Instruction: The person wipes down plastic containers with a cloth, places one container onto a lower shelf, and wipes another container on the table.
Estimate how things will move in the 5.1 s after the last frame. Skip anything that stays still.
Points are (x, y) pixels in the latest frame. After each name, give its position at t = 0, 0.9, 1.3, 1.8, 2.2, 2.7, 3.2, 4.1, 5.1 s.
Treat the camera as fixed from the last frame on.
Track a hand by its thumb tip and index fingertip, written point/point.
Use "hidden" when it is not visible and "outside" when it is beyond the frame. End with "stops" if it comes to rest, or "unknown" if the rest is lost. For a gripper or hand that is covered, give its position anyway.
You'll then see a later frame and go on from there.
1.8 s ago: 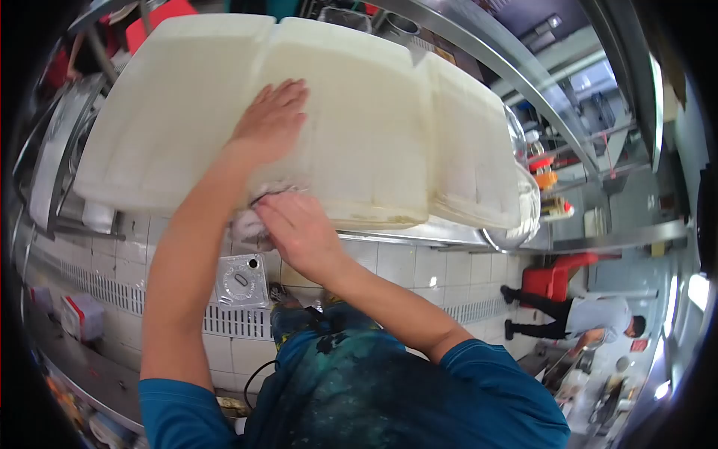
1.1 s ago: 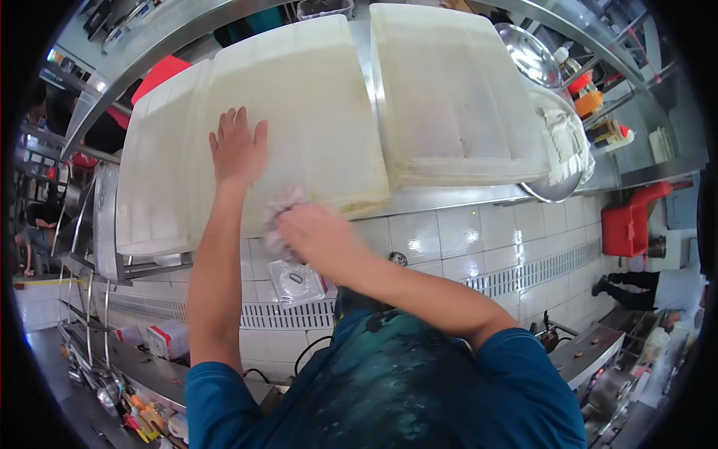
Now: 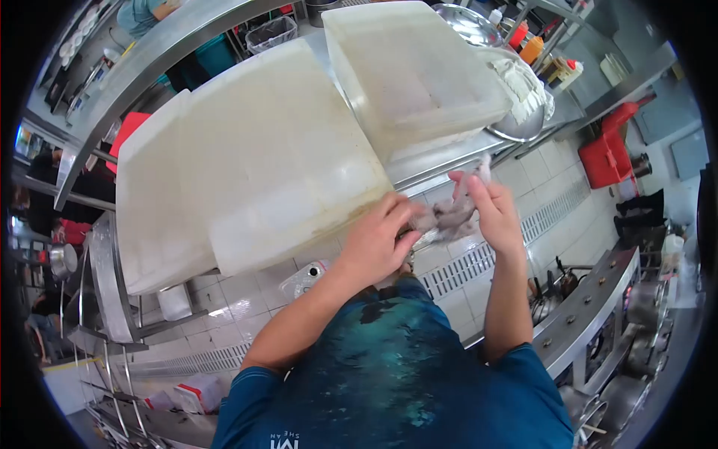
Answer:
grey-pink cleaning cloth: (449, 213) (372, 96) (324, 51) (342, 83) (354, 128) (393, 228) (392, 221) (391, 209) (337, 88)
left hand: (419, 232)/(420, 203) (255, 129)/(247, 118) (251, 140)/(239, 123) (253, 138)/(243, 121) (250, 143)/(242, 126) (255, 155)/(249, 133) (343, 238)/(326, 169) (359, 207)/(336, 146) (283, 195)/(260, 171)
right hand: (466, 181)/(451, 185) (342, 31)/(334, 39) (299, 37)/(305, 36) (315, 66)/(318, 69) (349, 131)/(351, 133) (366, 177)/(365, 174) (367, 154)/(371, 156) (398, 229)/(395, 227) (276, 50)/(281, 44)

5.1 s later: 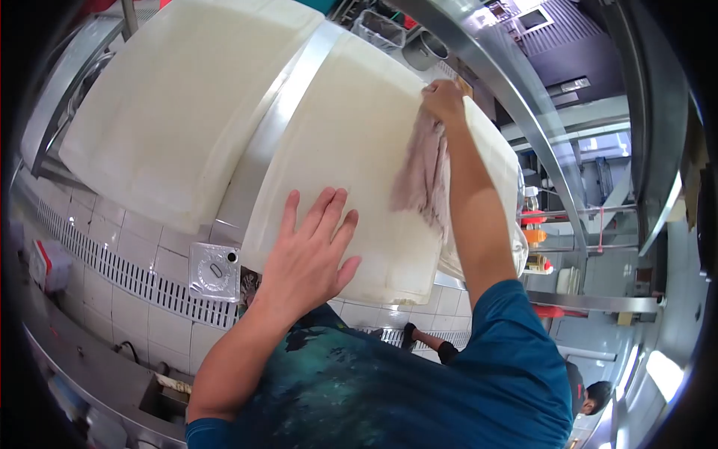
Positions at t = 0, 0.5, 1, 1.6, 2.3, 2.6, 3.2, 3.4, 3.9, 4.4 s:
grey-pink cleaning cloth: (424, 171) (415, 206) (413, 305) (403, 139) (347, 229) (390, 263) (463, 323) (477, 273) (478, 260) outside
left hand: (352, 259)/(351, 216) (350, 253)/(350, 215) (347, 263)/(346, 225) (324, 286)/(307, 241) (325, 281)/(305, 238) (319, 303)/(307, 234) (376, 340)/(379, 235) (438, 305)/(452, 231) (469, 285)/(471, 269) outside
right hand: (423, 90)/(428, 88) (413, 170)/(414, 170) (417, 244)/(415, 239) (392, 66)/(396, 68) (353, 211)/(345, 202) (329, 277)/(324, 268) (474, 299)/(466, 287) (518, 254)/(520, 240) (503, 231)/(503, 221) (475, 359)/(458, 357)

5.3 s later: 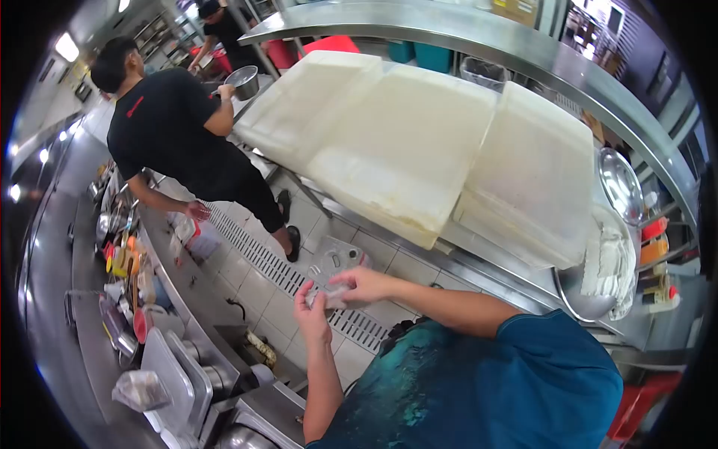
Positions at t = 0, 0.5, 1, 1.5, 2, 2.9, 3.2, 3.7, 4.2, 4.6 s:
grey-pink cleaning cloth: (332, 292) (357, 231) (430, 137) (400, 122) (363, 124) (414, 82) (359, 137) (442, 90) (470, 93) (423, 150)
left hand: (319, 295)/(307, 283) (336, 257)/(322, 246) (343, 137)/(332, 122) (335, 145)/(331, 129) (332, 145)/(329, 131) (330, 146)/(330, 130) (331, 141)/(326, 127) (338, 140)/(337, 126) stops
right hand: (340, 299)/(327, 270) (395, 207)/(389, 201) (411, 133)/(429, 110) (401, 129)/(391, 111) (365, 139)/(353, 120) (401, 76)/(410, 67) (356, 160)/(347, 140) (433, 99)/(434, 84) (464, 94)/(469, 87) (418, 169)/(422, 139)

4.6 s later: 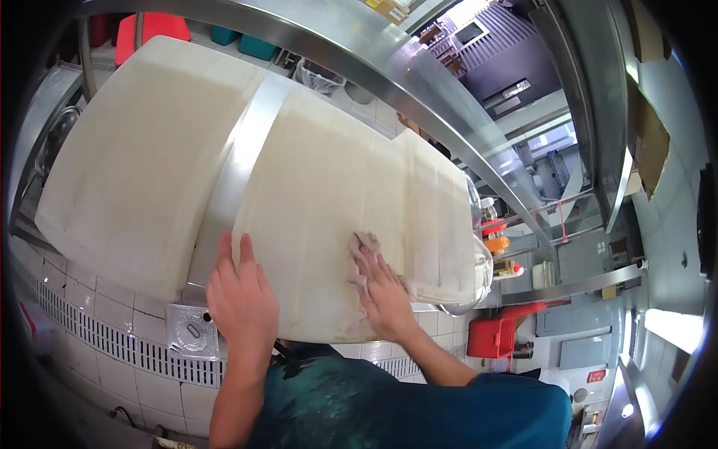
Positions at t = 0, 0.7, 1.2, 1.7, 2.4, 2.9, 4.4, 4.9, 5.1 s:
grey-pink cleaning cloth: (366, 260) (361, 284) (344, 136) (315, 144) (372, 138) (381, 205) (309, 163) (373, 286) (367, 224)
left hand: (254, 271)/(244, 238) (254, 266)/(243, 234) (254, 268)/(243, 234) (250, 263)/(239, 228) (263, 254)/(252, 223) (259, 252)/(255, 221) (253, 250)/(253, 221) (249, 250)/(254, 222) (245, 247)/(249, 218)
right hand: (362, 285)/(363, 246) (367, 316)/(354, 283) (332, 135)/(337, 122) (310, 147)/(304, 120) (358, 142)/(359, 125) (364, 215)/(369, 179) (295, 137)/(291, 120) (375, 288)/(363, 263) (359, 234)/(360, 210)

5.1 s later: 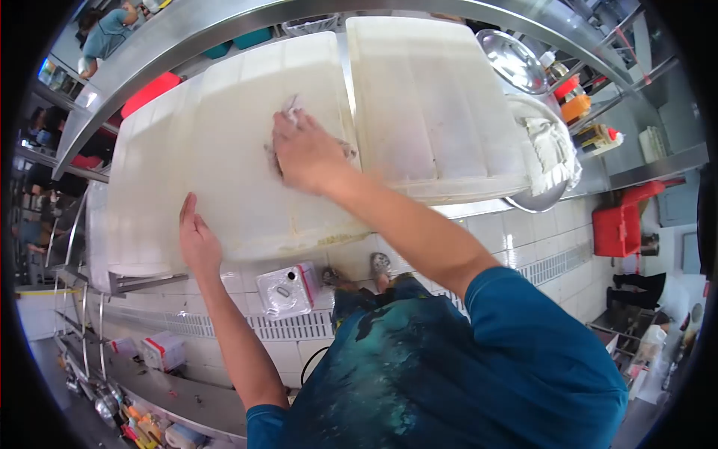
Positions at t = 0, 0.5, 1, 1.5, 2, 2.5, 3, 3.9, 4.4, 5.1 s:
grey-pink cleaning cloth: (297, 140) (381, 232) (263, 284) (260, 198) (289, 70) (285, 70) (280, 69) (241, 210) (273, 232) (325, 66)
left hand: (195, 215)/(193, 194) (204, 249)/(195, 229) (250, 257)/(249, 237) (193, 213)/(189, 205) (208, 242)/(183, 220) (219, 240)/(198, 219) (220, 241)/(197, 223) (216, 244)/(207, 218) (206, 248)/(201, 223) (207, 252)/(202, 224)
right hand: (288, 155)/(282, 131) (385, 225)/(357, 213) (259, 242)/(244, 217) (216, 147)/(229, 148) (243, 56)/(251, 50) (236, 67)/(242, 60) (236, 71)/(244, 66) (251, 255)/(246, 252) (281, 240)/(267, 229) (278, 53)/(283, 50)

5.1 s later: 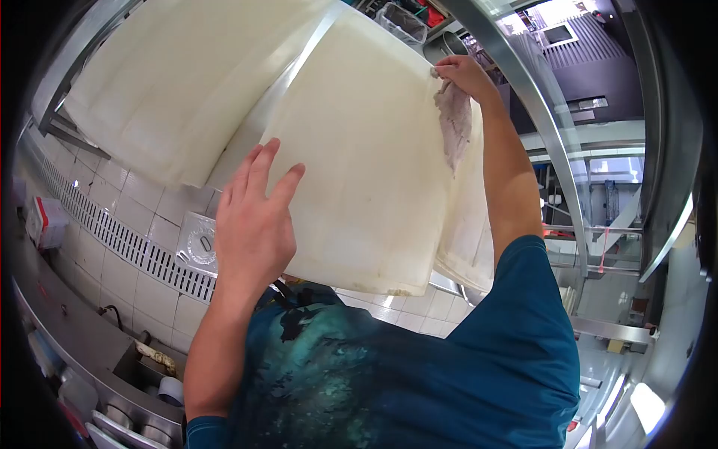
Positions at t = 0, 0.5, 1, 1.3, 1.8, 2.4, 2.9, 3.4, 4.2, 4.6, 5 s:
grey-pink cleaning cloth: (452, 116) (451, 127) (425, 133) (434, 201) (434, 259) (396, 264) (433, 258) (418, 261) (423, 288) (433, 365) (423, 368)
left hand: (271, 208)/(295, 171) (273, 205)/(297, 169) (275, 203)/(297, 168) (276, 201)/(296, 167) (277, 198)/(302, 168) (277, 198)/(300, 173) (275, 198)/(299, 171) (276, 198)/(298, 168) (277, 192)/(301, 165) (371, 341)/(401, 315) (415, 372)/(438, 347)
right hand: (435, 69)/(435, 68) (432, 68)/(436, 71) (425, 134)/(422, 132) (401, 224)/(397, 218) (391, 282)/(387, 275) (395, 241)/(394, 237) (392, 280)/(393, 275) (388, 293)/(378, 282) (389, 319)/(380, 308) (472, 384)/(482, 371) (440, 355)/(442, 347)

